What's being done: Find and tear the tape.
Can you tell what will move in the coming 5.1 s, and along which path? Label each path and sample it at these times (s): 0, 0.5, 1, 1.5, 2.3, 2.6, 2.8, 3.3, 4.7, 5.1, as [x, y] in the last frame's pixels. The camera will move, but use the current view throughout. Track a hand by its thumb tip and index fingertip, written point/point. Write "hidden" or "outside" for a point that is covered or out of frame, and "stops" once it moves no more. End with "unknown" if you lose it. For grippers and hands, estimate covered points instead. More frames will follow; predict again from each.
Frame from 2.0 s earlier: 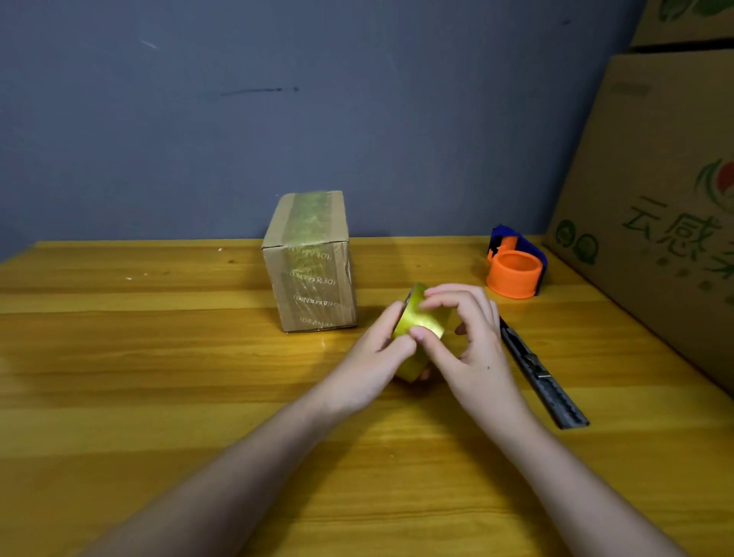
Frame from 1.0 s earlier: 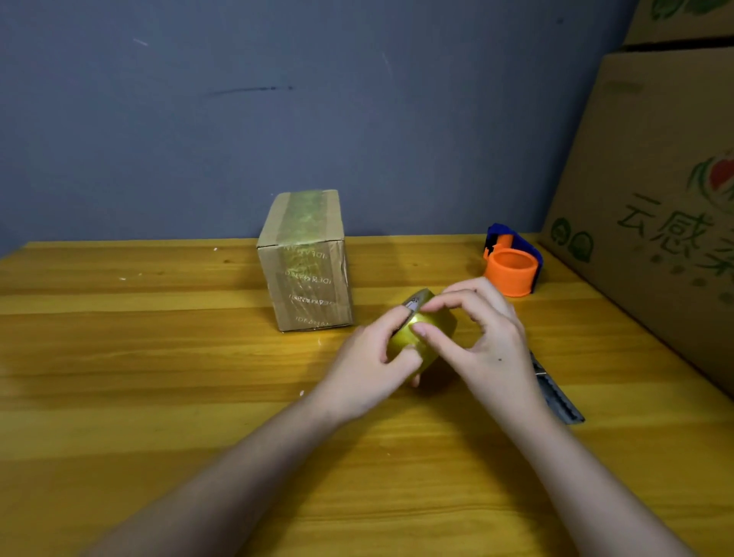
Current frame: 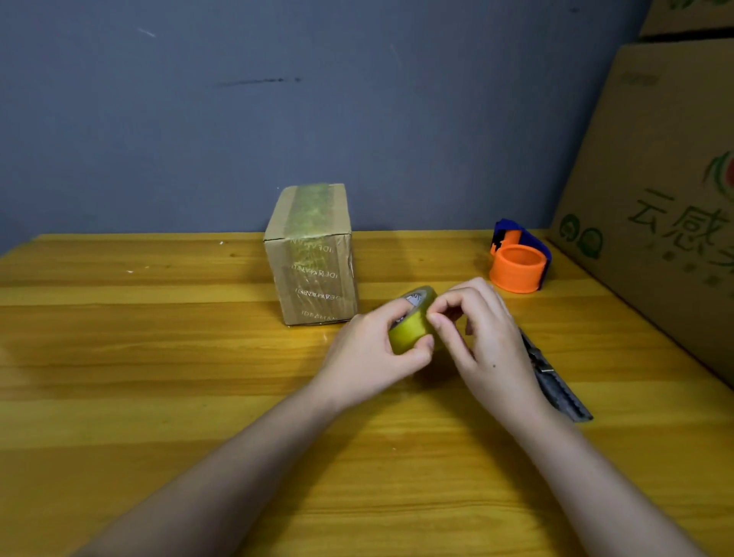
yellowish clear tape roll: [408, 322] [416, 324] [414, 322] [410, 315] [420, 323] [413, 311] [403, 308] [413, 311] [399, 324] [407, 357]
left hand: [432, 339]/[422, 327] [433, 351]/[433, 311] [434, 338]/[425, 338] [429, 325]/[428, 329] [444, 329]/[439, 333] [436, 321]/[417, 318] [426, 319]/[408, 314] [435, 311]/[419, 326] [429, 303]/[416, 311] [426, 312]/[415, 351]
right hand: [432, 311]/[432, 308] [426, 314]/[432, 312] [437, 304]/[444, 308] [433, 309]/[437, 308] [447, 303]/[456, 304] [443, 316]/[449, 315] [430, 319]/[429, 323] [446, 282]/[445, 262] [429, 266]/[438, 265] [454, 236]/[465, 233]

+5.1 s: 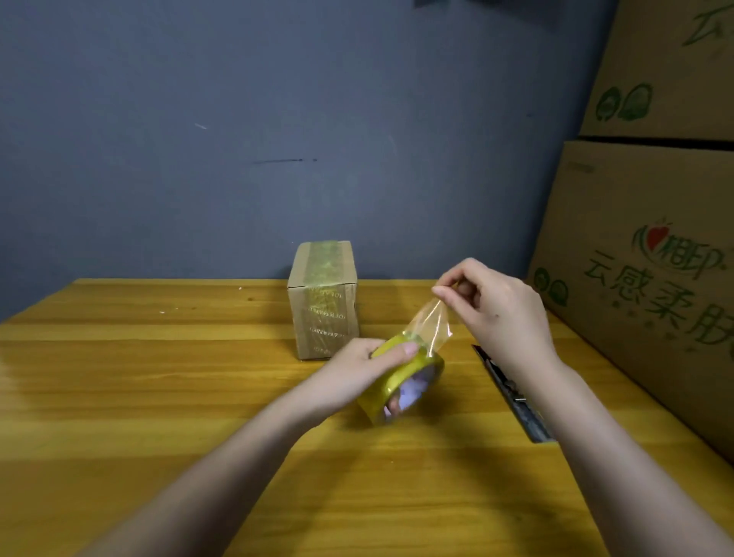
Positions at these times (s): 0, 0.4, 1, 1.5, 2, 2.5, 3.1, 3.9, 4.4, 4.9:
yellowish clear tape roll: [401, 379] [387, 357] [385, 382] [407, 401] stops
left hand: [416, 344]/[407, 375] [406, 365]/[396, 361] [408, 343]/[403, 352] [415, 294]/[402, 282] [408, 275]/[404, 278] [404, 261]/[403, 271] [397, 265]/[388, 251] [401, 268]/[390, 254] [403, 273]/[394, 257] [407, 276]/[386, 252]
right hand: [435, 287]/[443, 285] [440, 292]/[447, 291] [417, 271]/[426, 270] [396, 269]/[399, 261] [407, 286]/[422, 255] [428, 284]/[427, 287] [432, 285]/[438, 279] [429, 292]/[421, 277] [430, 289]/[426, 287] [428, 292]/[423, 292]

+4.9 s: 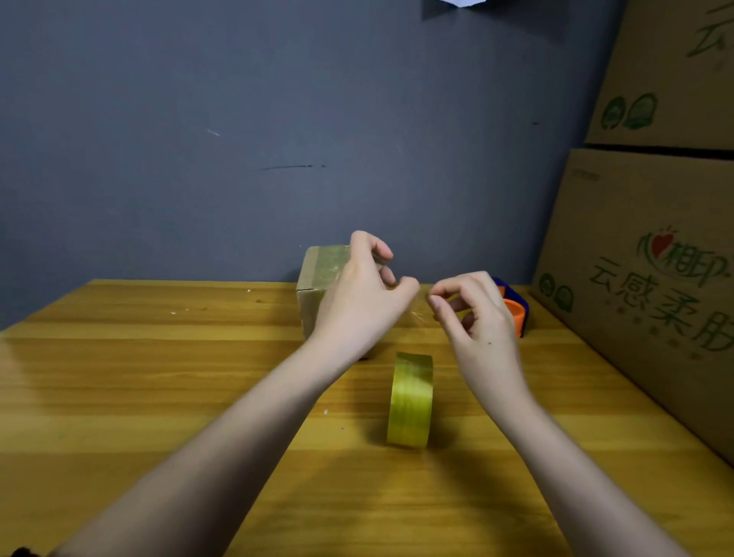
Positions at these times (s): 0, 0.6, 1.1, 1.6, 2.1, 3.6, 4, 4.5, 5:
yellowish clear tape roll: [411, 400] [412, 402] [411, 399] [411, 398] [410, 398] [407, 372] [403, 355] stops
left hand: [414, 279]/[394, 256] [420, 293]/[420, 291] [418, 286]/[418, 291] [415, 296]/[417, 293] [417, 291]/[414, 289] [417, 351]/[416, 364] [418, 345]/[412, 357] [417, 347]/[410, 356] [422, 361]/[416, 365]
right hand: [434, 295]/[430, 295] [435, 291]/[431, 293] [430, 293]/[427, 291] [435, 292]/[430, 296] [432, 285]/[432, 279] [447, 284]/[440, 292] [432, 291]/[427, 297] [422, 295]/[416, 303] [409, 326]/[399, 325]

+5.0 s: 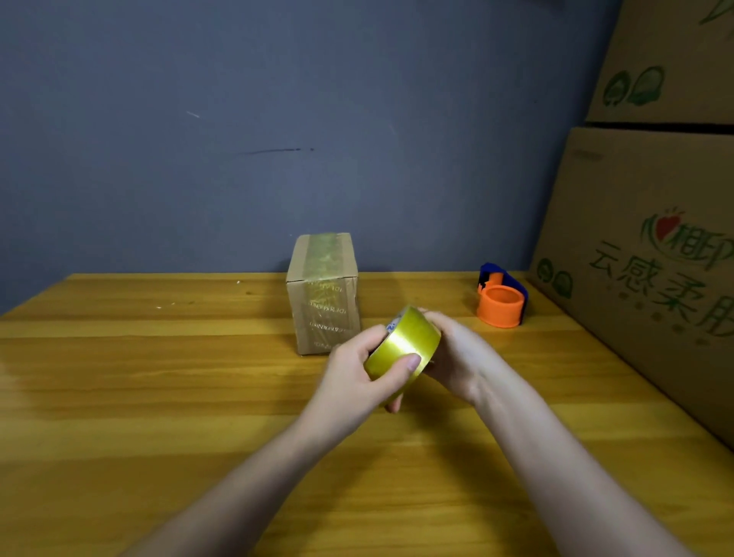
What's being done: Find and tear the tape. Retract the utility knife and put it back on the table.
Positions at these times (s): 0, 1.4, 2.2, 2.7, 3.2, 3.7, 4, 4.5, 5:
yellowish clear tape roll: [404, 348] [436, 360] [436, 278] [440, 295] [439, 297] [442, 304] stops
black and silver utility knife: [518, 398] [518, 398] [518, 398] [518, 398] [518, 398] [518, 398] [518, 398] [522, 393] [468, 335]
left hand: [421, 356]/[415, 360] [465, 391]/[454, 343] [446, 303]/[450, 287] [444, 313]/[453, 297] [451, 321]/[452, 293] [467, 338]/[467, 333] [486, 371]/[500, 379] [520, 383]/[537, 372] [449, 328]/[451, 308]
right hand: [406, 318]/[395, 316] [445, 301]/[407, 320] [463, 276]/[465, 261] [466, 291]/[465, 283] [460, 299]/[459, 284] [489, 307]/[482, 313] [494, 358]/[512, 366] [521, 371]/[533, 371] [455, 327]/[452, 329]

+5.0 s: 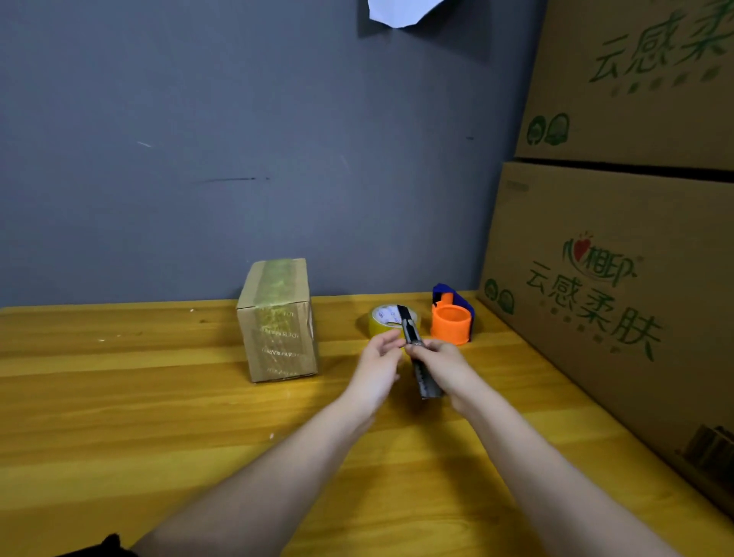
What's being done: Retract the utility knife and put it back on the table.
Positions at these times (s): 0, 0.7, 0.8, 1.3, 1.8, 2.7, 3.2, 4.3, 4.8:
black and silver utility knife: [419, 354] [372, 350] [372, 347] [370, 345] [366, 349] [369, 347] [365, 352] [362, 352] [361, 341]
left hand: [397, 348]/[400, 328] [367, 375]/[369, 355] [364, 374]/[371, 364] [364, 356]/[361, 383] [363, 364]/[362, 398] [366, 367]/[375, 367] [364, 380]/[380, 378] [368, 381]/[377, 367] [364, 379]/[374, 365]
right hand: [404, 346]/[401, 348] [370, 335]/[355, 342] [371, 334]/[359, 345] [364, 339]/[345, 352] [356, 342]/[343, 353] [359, 350]/[350, 348] [352, 358]/[345, 353] [361, 355]/[348, 350] [351, 358]/[345, 348]

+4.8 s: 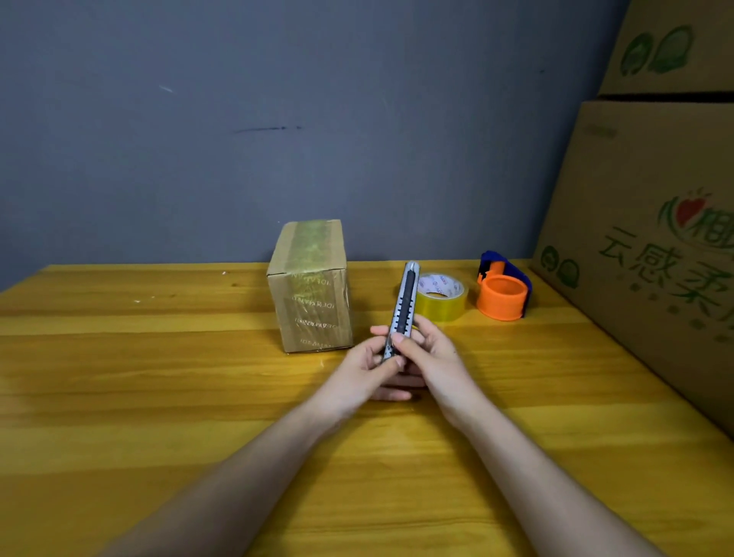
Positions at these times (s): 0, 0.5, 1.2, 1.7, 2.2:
black and silver utility knife: [403, 315] [391, 293] [390, 303] stops
left hand: [407, 358]/[418, 343] [406, 322]/[399, 311] [386, 312]/[387, 319] [374, 316]/[379, 317] [375, 316]/[379, 315]
right hand: [392, 334]/[385, 322] [391, 305]/[384, 300] [387, 305]/[400, 319] [417, 306]/[412, 310] [416, 310]/[411, 316]

